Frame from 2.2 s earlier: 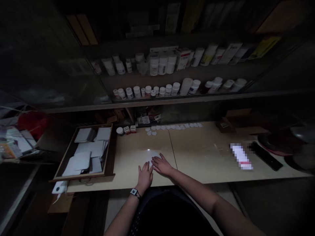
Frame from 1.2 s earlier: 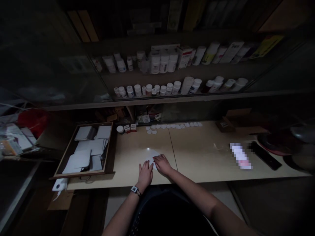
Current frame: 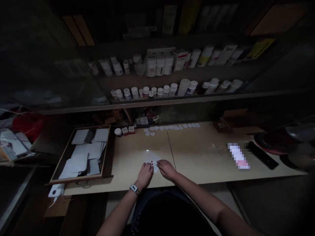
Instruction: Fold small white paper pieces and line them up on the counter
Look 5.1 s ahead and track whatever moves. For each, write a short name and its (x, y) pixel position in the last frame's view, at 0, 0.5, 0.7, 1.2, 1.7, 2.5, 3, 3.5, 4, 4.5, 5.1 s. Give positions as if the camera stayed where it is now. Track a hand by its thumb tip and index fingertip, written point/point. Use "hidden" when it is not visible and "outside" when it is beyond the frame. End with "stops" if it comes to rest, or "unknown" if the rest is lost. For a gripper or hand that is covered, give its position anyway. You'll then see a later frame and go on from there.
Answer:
left hand: (152, 172)/(153, 168) (155, 173)/(154, 173) (154, 174)/(154, 175) (152, 167)/(153, 165) (148, 162)/(150, 158) (148, 161)/(151, 157) (153, 166)/(153, 159) (154, 169)/(153, 159) (152, 169)/(153, 159) (154, 169)/(154, 160) (151, 169)/(149, 160)
right hand: (160, 169)/(155, 166) (160, 169)/(156, 166) (160, 168)/(156, 167) (158, 165)/(156, 165) (157, 160)/(156, 160) (156, 158)/(156, 159) (157, 158)/(155, 157) (156, 170)/(154, 159) (159, 170)/(156, 160) (159, 168)/(156, 160) (158, 170)/(154, 161)

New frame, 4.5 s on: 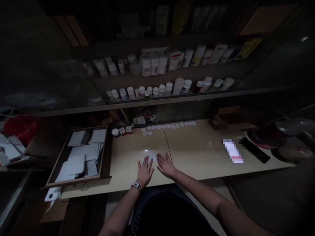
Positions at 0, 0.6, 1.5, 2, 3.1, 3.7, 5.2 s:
left hand: (152, 168)/(153, 159) (149, 168)/(147, 159) (150, 168)/(153, 159) (149, 165)/(153, 160) (152, 166)/(150, 167) (154, 164)/(154, 164) (151, 160)/(153, 159)
right hand: (157, 166)/(154, 158) (156, 168)/(152, 160) (157, 165)/(152, 159) (158, 164)/(153, 161) (158, 163)/(153, 161) (156, 163)/(153, 159) (154, 159)/(154, 159)

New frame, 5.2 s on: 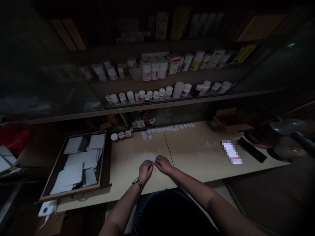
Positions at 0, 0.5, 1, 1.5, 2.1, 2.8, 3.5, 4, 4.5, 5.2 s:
left hand: (152, 165)/(154, 164) (150, 161)/(149, 156) (151, 169)/(154, 162) (152, 167)/(154, 162) (151, 158)/(152, 157) (150, 155)/(149, 153) stops

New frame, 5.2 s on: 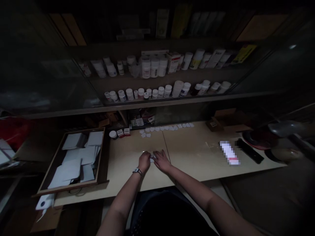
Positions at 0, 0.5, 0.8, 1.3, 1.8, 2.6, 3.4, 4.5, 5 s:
left hand: (149, 157)/(151, 157) (149, 162)/(151, 161) (150, 165)/(152, 160) (151, 168)/(152, 161) (152, 168)/(153, 162) (154, 170)/(155, 162) stops
right hand: (154, 163)/(151, 157) (155, 163)/(153, 159) (155, 163)/(153, 159) (157, 161)/(154, 158) (153, 166)/(152, 156) (155, 155)/(154, 155) (155, 157)/(154, 157) stops

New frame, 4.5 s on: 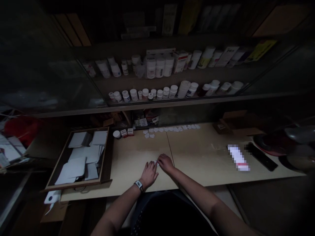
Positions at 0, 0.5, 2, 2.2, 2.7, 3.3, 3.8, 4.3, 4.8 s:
right hand: (158, 160)/(158, 161) (158, 160)/(158, 159) (162, 168)/(158, 161) (162, 169)/(160, 160) (159, 170)/(159, 160) (161, 161)/(160, 161) (159, 162)/(158, 161) stops

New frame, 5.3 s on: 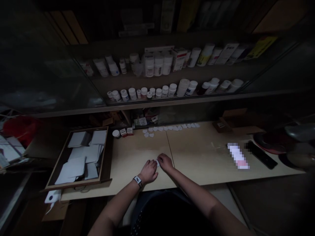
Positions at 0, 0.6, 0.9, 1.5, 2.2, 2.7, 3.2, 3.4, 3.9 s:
left hand: (158, 174)/(159, 165) (158, 177)/(158, 165) (154, 178)/(158, 165) (153, 179)/(157, 170) (154, 174)/(157, 168) (155, 174)/(157, 169) (156, 175)/(157, 168) (155, 172)/(156, 165) (151, 167)/(153, 162)
right hand: (159, 158)/(157, 160) (158, 164)/(156, 165) (158, 165)/(157, 166) (158, 168)/(156, 167) (160, 168)/(155, 163) (161, 171)/(157, 164) (160, 170)/(157, 165) (159, 166)/(158, 166) (157, 165)/(153, 161)

